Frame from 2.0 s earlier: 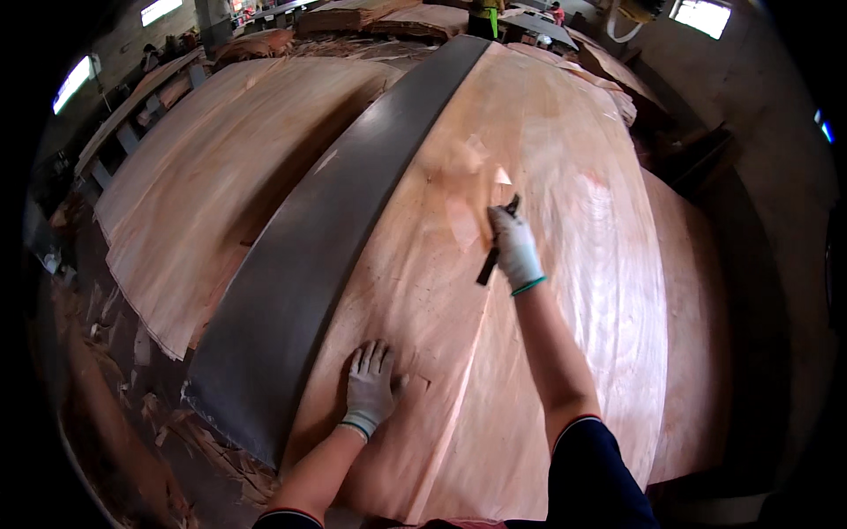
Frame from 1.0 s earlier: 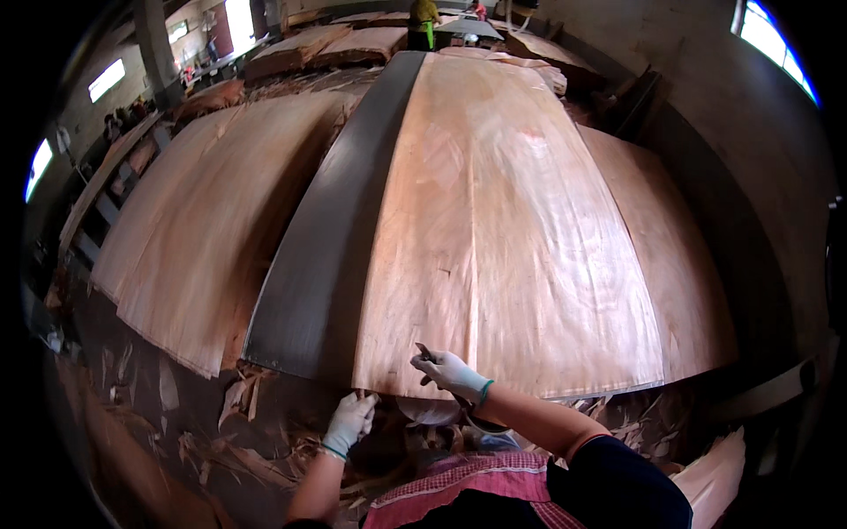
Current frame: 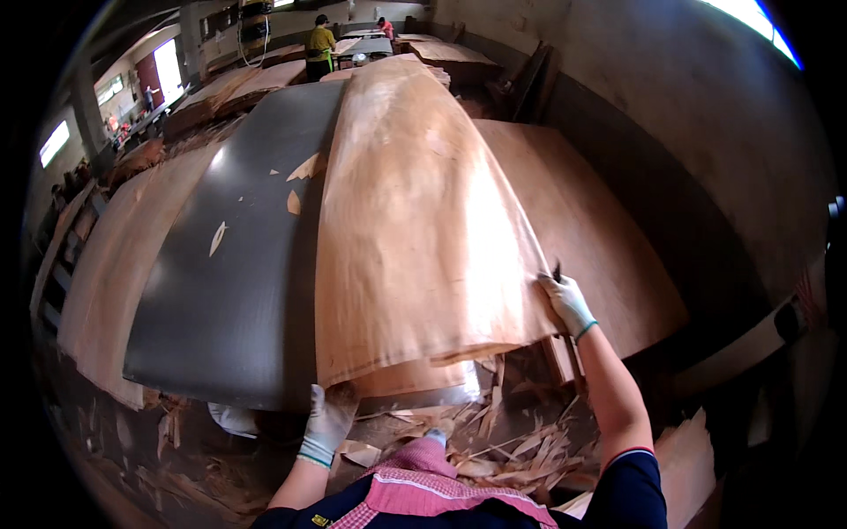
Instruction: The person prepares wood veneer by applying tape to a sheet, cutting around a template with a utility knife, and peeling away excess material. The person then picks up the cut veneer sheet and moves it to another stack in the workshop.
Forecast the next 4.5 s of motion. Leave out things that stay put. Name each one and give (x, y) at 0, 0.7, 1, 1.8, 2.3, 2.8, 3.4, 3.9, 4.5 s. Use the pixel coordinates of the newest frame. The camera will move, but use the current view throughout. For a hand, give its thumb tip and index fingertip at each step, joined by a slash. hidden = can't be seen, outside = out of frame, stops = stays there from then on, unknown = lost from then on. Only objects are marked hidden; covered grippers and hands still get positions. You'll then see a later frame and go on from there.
utility knife: (557, 274) (681, 272) (695, 265) (699, 278) (691, 281) (682, 293) (677, 301) (675, 306) (657, 312)
large patched veneer sheet: (417, 218) (533, 220) (563, 230) (597, 237) (601, 245) (592, 250) (579, 275) (573, 295) (599, 314)
left hand: (311, 385)/(339, 372) (431, 342)/(430, 334) (491, 336)/(481, 335) (540, 349)/(532, 350) (567, 351)/(558, 351) (570, 363)/(561, 366) (572, 364)/(568, 365) (563, 378)/(561, 379) (556, 379)/(554, 380)
right hand: (541, 275)/(537, 283) (669, 274)/(670, 281) (688, 267)/(691, 273) (695, 276)/(698, 280) (690, 282)/(691, 282) (681, 295)/(683, 294) (675, 300)/(678, 296) (672, 307)/(674, 304) (657, 313)/(660, 311)

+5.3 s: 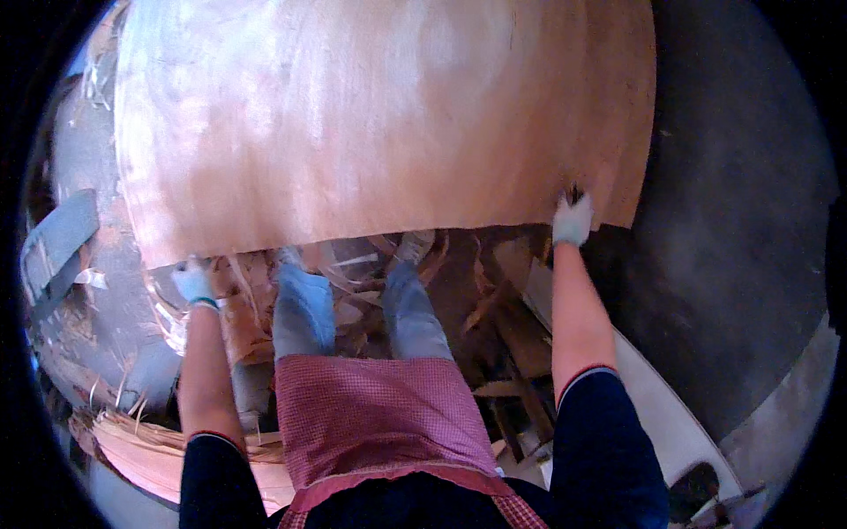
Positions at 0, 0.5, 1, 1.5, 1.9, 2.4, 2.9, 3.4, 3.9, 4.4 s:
utility knife: (573, 197) (568, 262) (616, 286) (652, 290) (684, 250) (448, 447) (416, 356) (101, 407) hidden hidden
large patched veneer sheet: (390, 93) outside outside outside outside outside stops
long bamboo stick: hidden hidden hidden (682, 105) (728, 22) hidden hidden hidden hidden hidden
left hand: (179, 265)/(179, 265) (300, 238)/(271, 213) (296, 233)/(269, 201) (293, 229)/(272, 206) (279, 267)/(265, 255) (143, 92)/(288, 130) unknown
right hand: (552, 189)/(572, 186) (562, 258)/(577, 253) (613, 286)/(624, 287) (649, 287)/(661, 289) (680, 255)/(691, 252) (447, 456)/(447, 425) (411, 359)/(406, 340) (85, 405)/(92, 380) unknown

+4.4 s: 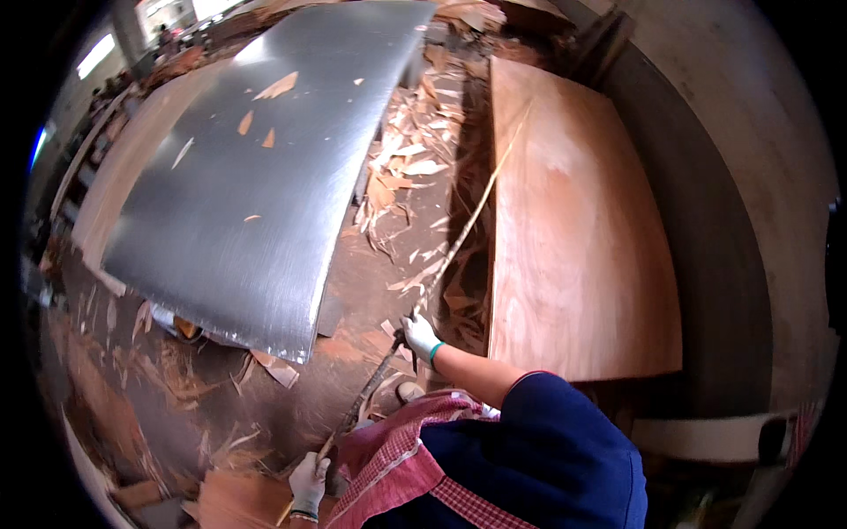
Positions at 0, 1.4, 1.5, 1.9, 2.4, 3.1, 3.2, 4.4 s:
utility knife: (410, 341) (365, 398) (363, 386) (288, 347) (131, 242) (102, 291) (103, 291) (126, 292)
long bamboo stick: (437, 278) (386, 376) (374, 372) (233, 359) (114, 272) (76, 277) (74, 277) (115, 248)
left hand: (329, 460)/(321, 464) (243, 445)/(235, 439) (234, 438)/(226, 433) (171, 421)/(164, 416) (134, 408)/(135, 409) (83, 378)/(84, 381) (79, 370)/(80, 373) (99, 288)/(99, 291)
right hand: (402, 318)/(402, 324) (369, 381)/(374, 383) (357, 384)/(362, 378) (283, 307)/(282, 319) (120, 218)/(125, 225) (95, 282)/(100, 284) (97, 281)/(102, 284) (123, 292)/(127, 296)

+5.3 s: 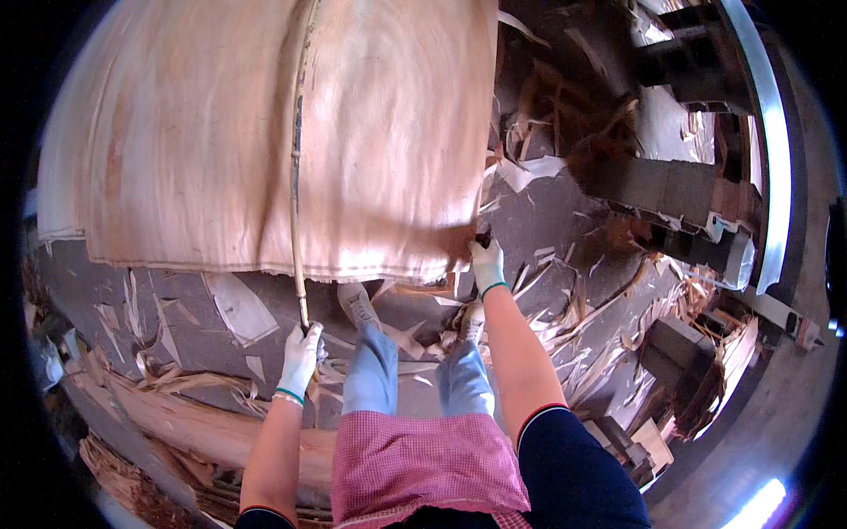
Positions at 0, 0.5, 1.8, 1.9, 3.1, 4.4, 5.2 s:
utility knife: (484, 239) (501, 245) (200, 234) (221, 218) (768, 404) (811, 323) (796, 276)
long bamboo stick: (295, 152) (307, 152) (281, 306) (291, 303) hidden hidden hidden
large veneer sheet with holes: (291, 139) (293, 135) (219, 49) (245, 38) (225, 34) (779, 121) (762, 110)
left hand: (320, 323)/(320, 328) (328, 321)/(329, 324) (323, 309)/(322, 303) (335, 305)/(330, 307) (230, 414)/(250, 407) (791, 299)/(794, 288) (758, 281)/(759, 280)
right hand: (474, 240)/(479, 239) (483, 243)/(490, 246) (198, 243)/(207, 232) (216, 229)/(229, 221) (742, 400)/(733, 399) (809, 322)/(808, 325) (796, 272)/(794, 274)

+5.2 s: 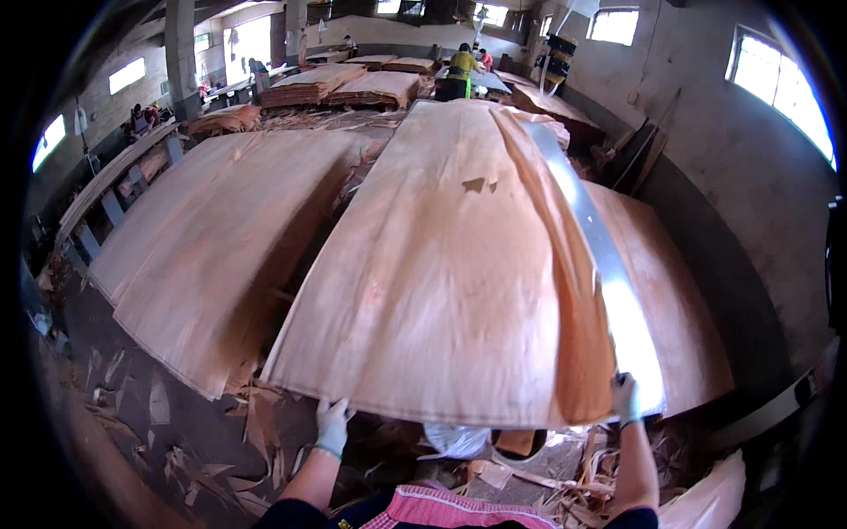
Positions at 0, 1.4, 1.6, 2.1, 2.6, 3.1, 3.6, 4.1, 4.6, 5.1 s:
utility knife: (621, 380) (623, 465) (629, 430) (638, 419) (562, 405) (608, 498) (679, 460) (733, 418) (770, 379) (743, 275)
long bamboo stick: hidden (620, 432) (623, 420) (619, 288) (454, 296) (517, 199) stops
large veneer sheet with holes: (443, 258) (485, 275) (494, 277) (516, 281) (453, 322) stops
tapered pinkish veneer piece: (708, 496) (708, 496) (708, 496) (708, 496) (708, 496) (708, 496) outside (699, 510) (766, 398) (699, 293)
left hand: (344, 399)/(338, 395) (415, 406)/(392, 386) unknown
right hand: (611, 378)/(615, 382) (619, 462)/(623, 463) (625, 429)/(630, 430) (627, 420)/(628, 415) (555, 407)/(554, 405) (608, 496)/(606, 493) outside outside (756, 383)/(758, 382) (742, 274)/(741, 267)

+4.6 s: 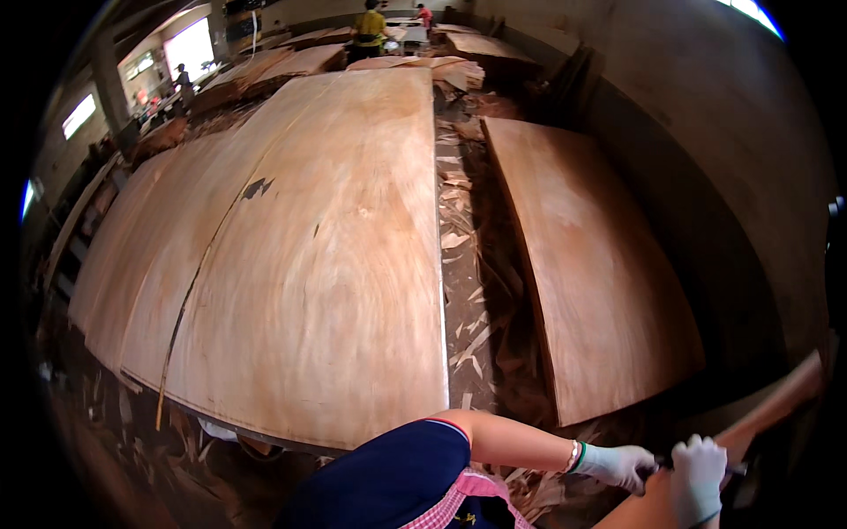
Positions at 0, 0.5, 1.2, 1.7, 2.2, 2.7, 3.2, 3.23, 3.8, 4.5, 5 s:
utility knife: (708, 466) (657, 213) (531, 209) (381, 93) (328, 160) (319, 195) (303, 189) (302, 188) (309, 153) (318, 252) (307, 225)
tapered pinkish veneer piece: (721, 450) (608, 243) (482, 95) (376, 70) (312, 122) (279, 191) (279, 181) (279, 179) (286, 171) (280, 169) (266, 198)
left hand: (631, 497)/(647, 475) (601, 215)/(596, 226) (228, 158)/(229, 156) (214, 208)/(211, 212) (272, 351)/(269, 358) (313, 236)/(306, 238) (309, 245)/(300, 248) (310, 245)/(299, 247) (326, 225)/(311, 226) (310, 251)/(296, 254) (313, 241)/(296, 251)
right hand: (672, 466)/(679, 465) (653, 211)/(647, 193) (534, 217)/(522, 218) (384, 96)/(381, 96) (332, 163)/(325, 161) (314, 201)/(311, 201) (312, 192)/(308, 193) (311, 191)/(308, 192) (302, 161)/(305, 162) (319, 245)/(317, 245) (309, 221)/(308, 219)

